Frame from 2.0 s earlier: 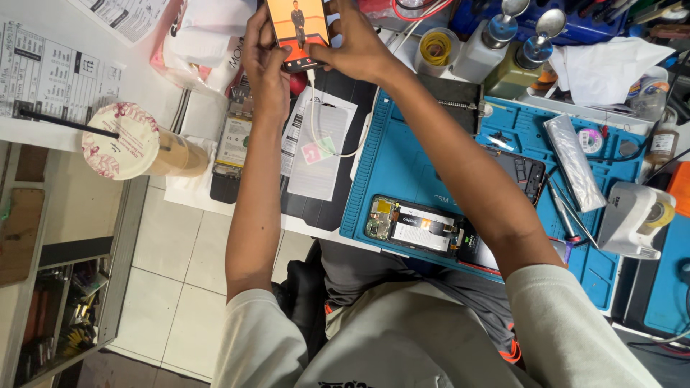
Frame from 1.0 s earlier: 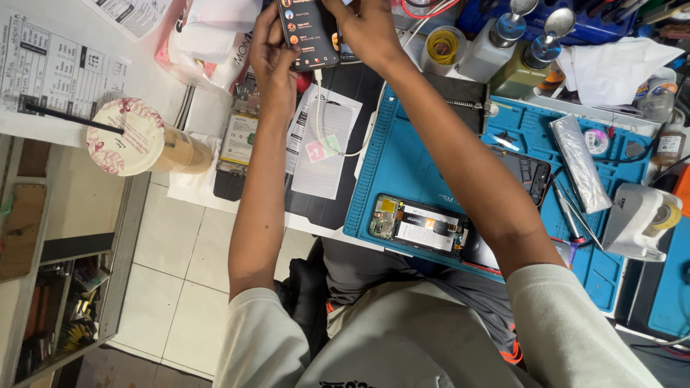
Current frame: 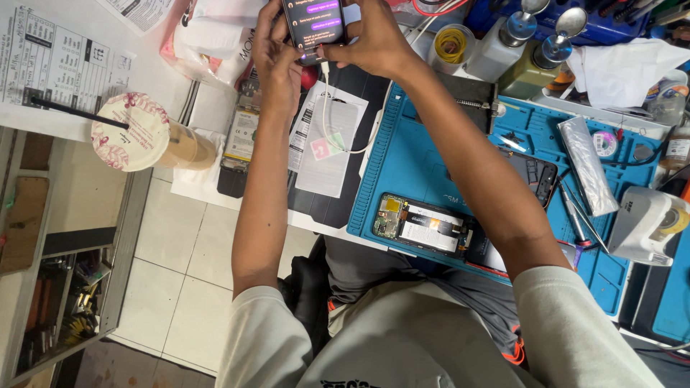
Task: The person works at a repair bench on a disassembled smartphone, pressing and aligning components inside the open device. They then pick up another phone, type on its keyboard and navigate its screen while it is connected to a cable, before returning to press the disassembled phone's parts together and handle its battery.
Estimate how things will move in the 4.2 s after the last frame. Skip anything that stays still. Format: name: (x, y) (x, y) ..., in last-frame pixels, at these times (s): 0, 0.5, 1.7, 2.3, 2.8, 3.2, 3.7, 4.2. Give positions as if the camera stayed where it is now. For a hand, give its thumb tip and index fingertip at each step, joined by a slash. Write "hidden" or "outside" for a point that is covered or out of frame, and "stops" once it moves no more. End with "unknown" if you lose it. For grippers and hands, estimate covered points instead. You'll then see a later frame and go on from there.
right hand: (317, 50)/outside (316, 48)/outside (316, 42)/outside (316, 33)/outside (318, 27)/outside (321, 23)/outside (327, 24)/outside (326, 16)/(320, 7)

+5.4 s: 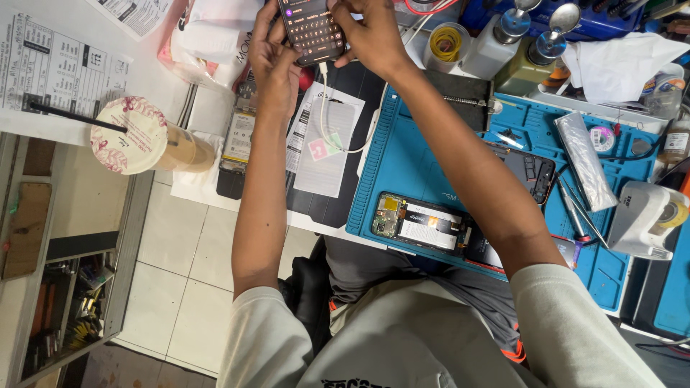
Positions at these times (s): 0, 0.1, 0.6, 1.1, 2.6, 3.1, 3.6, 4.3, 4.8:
left hand: (302, 45)/outside (304, 43)/outside (301, 41)/outside (298, 40)/outside (302, 31)/outside (299, 34)/outside (297, 36)/outside (301, 33)/outside (293, 43)/outside
right hand: (331, 2)/(324, 3) (332, 3)/(326, 1) (326, 23)/outside (331, 29)/outside (327, 22)/(322, 4) (316, 40)/(322, 2) (318, 30)/outside (317, 33)/(327, 0) (320, 40)/outside

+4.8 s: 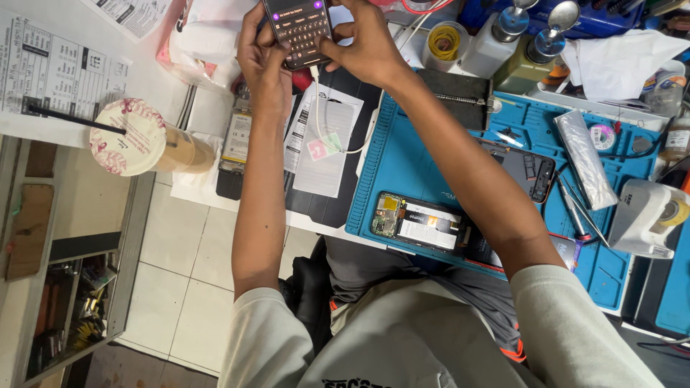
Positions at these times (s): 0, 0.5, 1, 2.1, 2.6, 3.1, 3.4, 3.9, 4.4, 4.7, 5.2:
left hand: (290, 43)/outside (295, 38)/outside (294, 31)/outside (294, 51)/outside (301, 52)/outside (303, 52)/outside (299, 53)/outside stops
right hand: (317, 40)/outside (316, 41)/outside (322, 28)/outside (321, 46)/outside (321, 12)/outside (334, 3)/(329, 2) (335, 3)/(327, 3) outside (329, 4)/outside (331, 6)/(324, 2) (320, 22)/outside

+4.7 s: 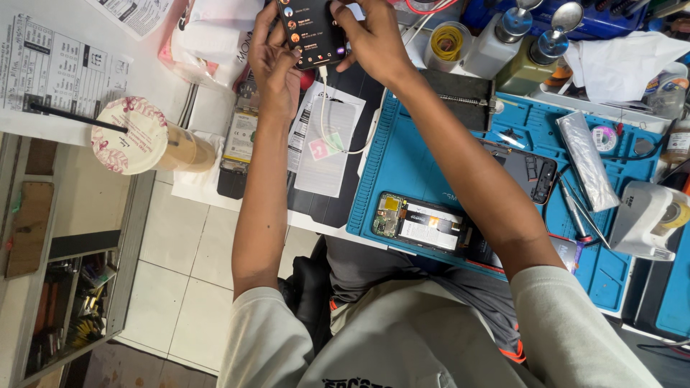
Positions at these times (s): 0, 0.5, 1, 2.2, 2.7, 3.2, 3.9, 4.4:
right hand: (336, 6)/(328, 2) (325, 22)/outside (321, 61)/outside (319, 55)/outside (334, 38)/outside (333, 33)/outside (330, 50)/outside (330, 52)/outside

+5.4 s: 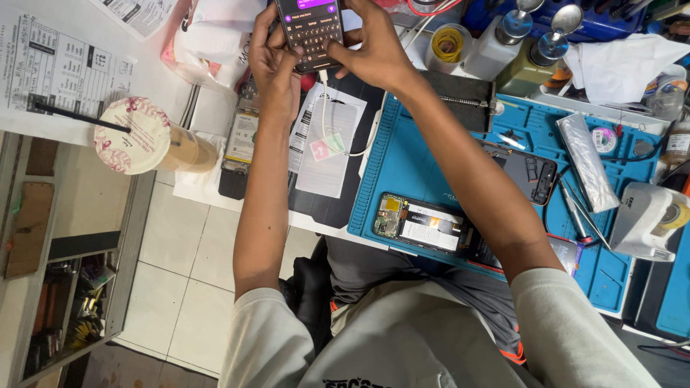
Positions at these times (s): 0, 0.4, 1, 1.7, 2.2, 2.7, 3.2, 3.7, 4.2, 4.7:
left hand: (302, 51)/outside (304, 50)/outside (303, 53)/outside (296, 54)/(278, 2) (294, 38)/outside (291, 34)/outside (295, 38)/(282, 4) (276, 26)/outside (280, 24)/outside (281, 23)/outside
right hand: (326, 41)/outside (332, 18)/(331, 1) (340, 4)/outside (325, 59)/outside (322, 60)/outside (322, 61)/outside (321, 55)/outside (311, 44)/outside (314, 56)/outside (324, 62)/outside

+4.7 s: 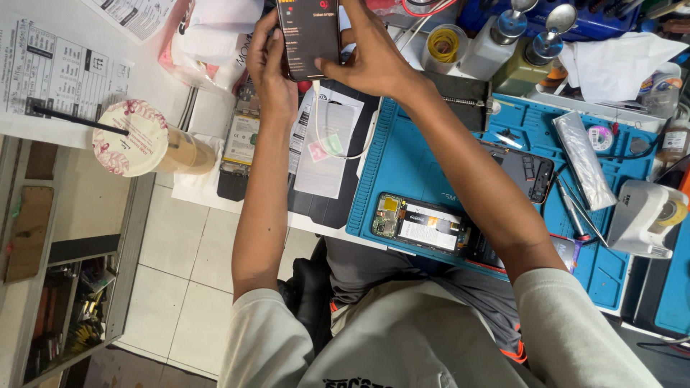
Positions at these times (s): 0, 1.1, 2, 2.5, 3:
right hand: (322, 64)/outside (321, 67)/outside (330, 60)/outside (337, 53)/outside (337, 53)/outside

